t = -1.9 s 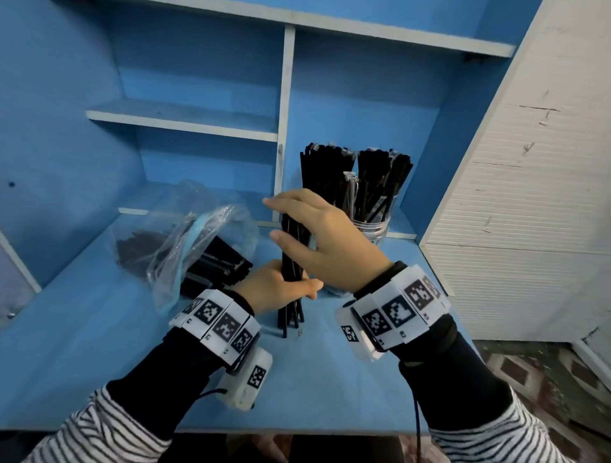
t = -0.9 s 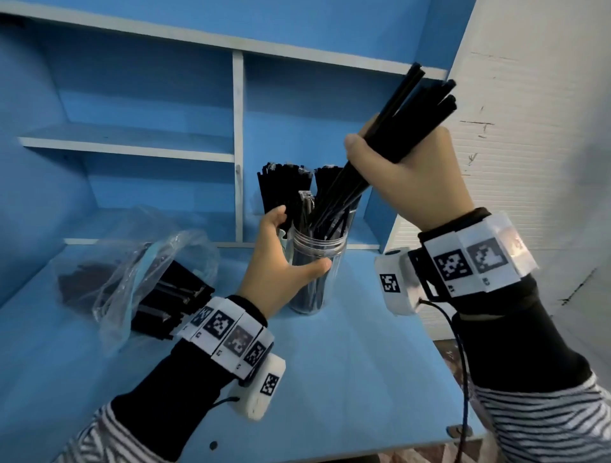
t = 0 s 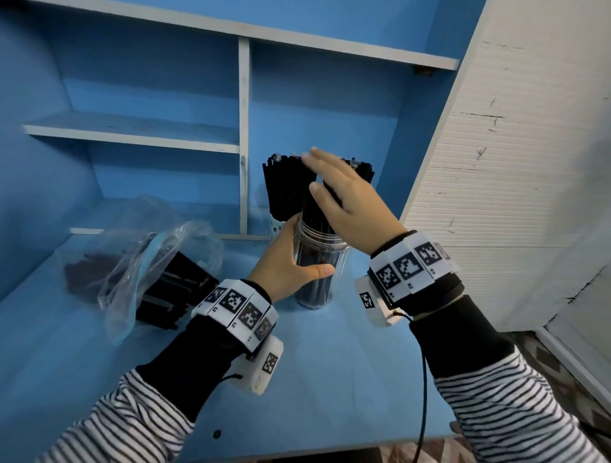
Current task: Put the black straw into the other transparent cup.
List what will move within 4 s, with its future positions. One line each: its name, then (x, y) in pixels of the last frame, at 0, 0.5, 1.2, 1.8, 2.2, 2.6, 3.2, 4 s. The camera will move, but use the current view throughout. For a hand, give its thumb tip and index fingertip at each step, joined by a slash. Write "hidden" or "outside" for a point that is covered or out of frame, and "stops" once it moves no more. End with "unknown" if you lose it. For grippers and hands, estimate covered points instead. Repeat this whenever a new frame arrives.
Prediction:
bundle of black straws: hidden hidden hidden (174, 271) (178, 257) (201, 270) (259, 237) (263, 280)
clear plastic bag: (141, 265) (141, 265) (138, 250) (134, 249) (131, 250) (136, 262) stops
left hand: (334, 265)/(310, 210) (241, 256)/(251, 237) (145, 276)/(169, 250) (141, 258)/(157, 232) (140, 266)/(155, 241) (198, 287)/(207, 245) (284, 251)/(265, 269) (294, 295)/(280, 314)
right hand: (312, 185)/(306, 157) (289, 187)/(284, 167) (179, 278)/(175, 265) (188, 274)/(166, 261) (189, 266)/(173, 255) (225, 280)/(202, 271) (256, 191)/(258, 139) (226, 245)/(249, 180)

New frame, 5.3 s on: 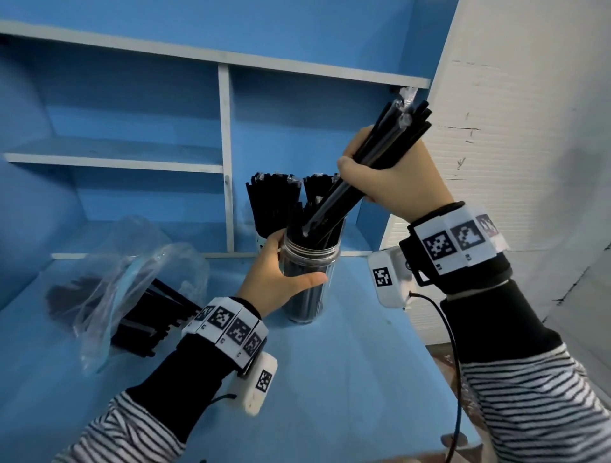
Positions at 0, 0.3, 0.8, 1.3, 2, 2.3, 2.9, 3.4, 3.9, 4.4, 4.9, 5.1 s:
bundle of black straws: (363, 172) (350, 180) (316, 217) hidden hidden hidden hidden hidden hidden hidden hidden hidden
bundle of black straws: hidden hidden hidden hidden hidden hidden (151, 304) (152, 295) (173, 287) (235, 289) (232, 269) (236, 294)
clear plastic bag: (126, 291) (126, 291) (126, 291) (126, 291) (126, 291) (124, 273) (123, 271) (121, 271) (119, 270) (126, 286) stops
left hand: (323, 275)/(296, 229) (322, 274)/(294, 230) (323, 273)/(293, 230) (324, 274)/(294, 232) (196, 256)/(198, 228) (149, 301)/(161, 267) (128, 293)/(143, 264) (121, 293)/(137, 264) (126, 288)/(140, 255) (239, 300)/(236, 293) (266, 266)/(247, 295) (263, 287)/(262, 304)
right hand: (343, 160)/(348, 168) (333, 171)/(340, 175) (290, 214)/(313, 189) (286, 214)/(287, 197) (223, 230)/(221, 227) (165, 304)/(169, 294) (152, 315)/(140, 293) (158, 299)/(142, 290) (196, 298)/(176, 292) (243, 305)/(215, 295) (225, 195)/(217, 158) (211, 230)/(205, 196)

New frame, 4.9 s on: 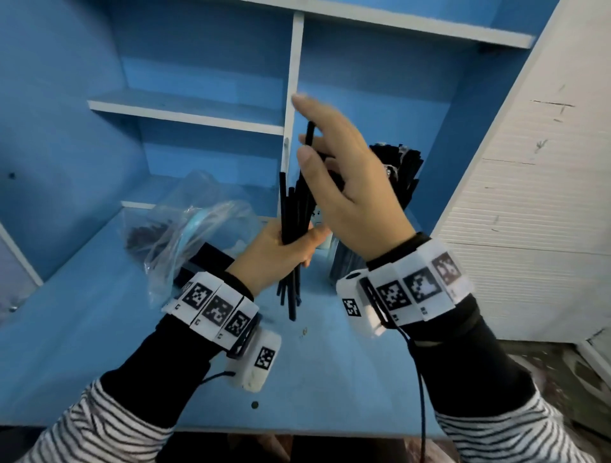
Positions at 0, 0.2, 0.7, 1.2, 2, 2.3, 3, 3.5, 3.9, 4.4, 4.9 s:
bundle of black straws: (296, 229) (293, 255) (291, 265) (305, 237) (431, 125) (434, 137) hidden hidden hidden hidden hidden
clear plastic bag: (189, 234) (189, 234) (189, 234) (189, 234) (189, 234) (189, 234) (189, 234) (189, 234) (189, 234) (199, 223) (197, 220)
left hand: (329, 230)/(308, 256) (321, 251)/(317, 268) (317, 276)/(308, 285) (327, 259)/(317, 274) (383, 249)/(350, 188) (384, 249)/(353, 196) (379, 247)/(355, 198) (379, 249)/(356, 199) (371, 261)/(339, 199) (209, 239)/(225, 214) (192, 250)/(206, 219)
right hand: (306, 149)/(300, 109) (284, 185)/(279, 151) (282, 214)/(273, 203) (272, 234)/(297, 208) (405, 96)/(415, 124) (427, 107)/(443, 133) (366, 159)/(408, 96) (378, 164)/(394, 111) (366, 172)/(361, 155) (254, 255)/(250, 251) (198, 267)/(207, 245)

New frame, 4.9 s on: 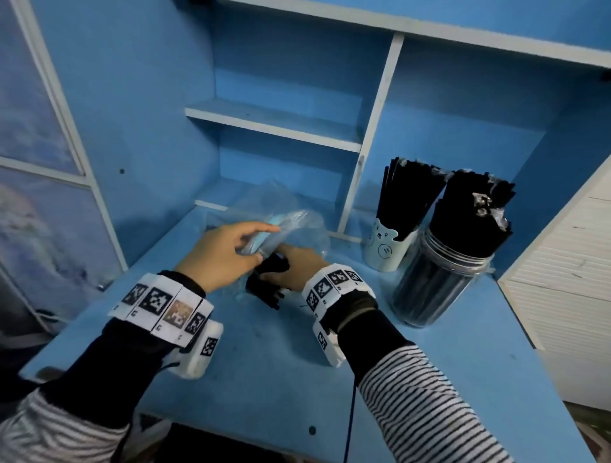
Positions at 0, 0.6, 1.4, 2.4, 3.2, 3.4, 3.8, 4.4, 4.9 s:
bundle of black straws: (273, 263) (276, 261) (342, 273) (379, 272) (546, 216) (569, 176) (545, 179) (500, 201) hidden
clear plastic bag: (269, 229) (270, 228) (268, 243) stops
left hand: (262, 258)/(281, 230) (262, 253)/(276, 223) (334, 295)/(352, 253) (394, 285)/(385, 305) (467, 298)/(434, 243) (466, 295)/(433, 216) (467, 291)/(439, 230) stops
right hand: (263, 275)/(271, 253) (280, 264)/(269, 258) (353, 286)/(335, 276) (382, 243)/(394, 198) (513, 192)/(514, 209) (551, 149)/(548, 172) (553, 150)/(545, 167) (467, 196)/(474, 191) (476, 188)/(469, 189)

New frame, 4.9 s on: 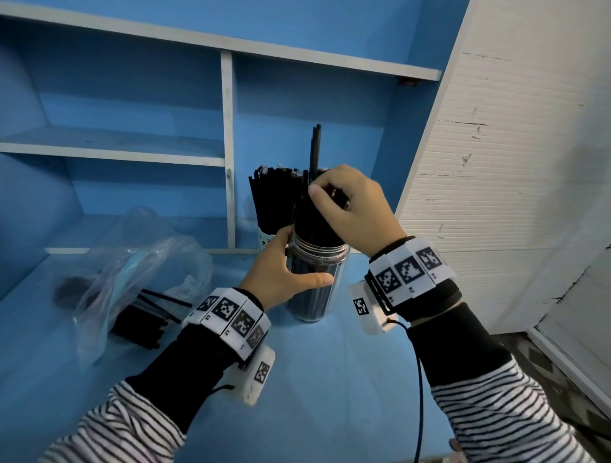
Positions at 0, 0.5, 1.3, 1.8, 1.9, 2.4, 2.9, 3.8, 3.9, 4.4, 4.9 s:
bundle of black straws: hidden hidden hidden hidden hidden (144, 312) (151, 298) (230, 274) (232, 268) (241, 308) (256, 306)
clear plastic bag: (132, 283) (132, 283) (132, 283) (131, 267) (129, 269) (134, 268) (130, 268) (126, 283) stops
left hand: (332, 276)/(305, 226) (334, 277)/(305, 228) (265, 277)/(268, 241) (124, 319)/(140, 282) (118, 319)/(139, 284) (110, 303)/(125, 266) (113, 299)/(126, 265) (244, 285)/(219, 300) (257, 275)/(233, 298) (276, 314)/(272, 328) (302, 327)/(273, 359)
right hand: (313, 186)/(309, 188) (306, 188)/(309, 186) (299, 194)/(294, 181) (157, 310)/(155, 308) (145, 315)/(149, 304) (147, 321)/(130, 299) (157, 295)/(140, 291) (227, 279)/(209, 262) (221, 247)/(210, 219) (216, 263)/(209, 252) (217, 306)/(214, 247)

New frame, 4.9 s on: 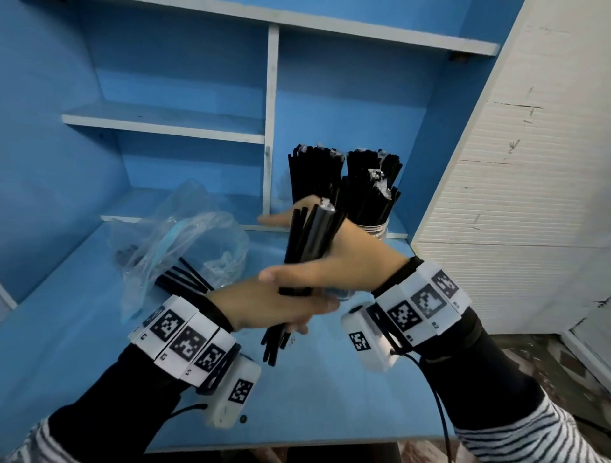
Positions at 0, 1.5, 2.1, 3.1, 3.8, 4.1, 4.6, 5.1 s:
bundle of black straws: (299, 275) (373, 179) hidden hidden hidden hidden hidden hidden
bundle of black straws: (174, 279) (174, 279) (174, 279) (174, 279) (183, 281) (188, 278) (190, 263) (209, 255)
clear plastic bag: (180, 248) (180, 248) (180, 248) (187, 239) (189, 232) (188, 230) (184, 233) (180, 225)
left hand: (340, 299)/(314, 325) (371, 256)/(343, 201) (371, 257)/(343, 204) (187, 244)/(197, 220) (180, 256)/(192, 230) (175, 252)/(186, 226) (169, 257)/(183, 230) (209, 263)/(213, 228)
right hand: (264, 271)/(261, 217) (340, 175)/(355, 173) (349, 187)/(342, 171) (278, 212)/(277, 195) (181, 302)/(178, 270) (203, 300)/(177, 269) (224, 272)/(197, 275) (259, 253)/(236, 264)

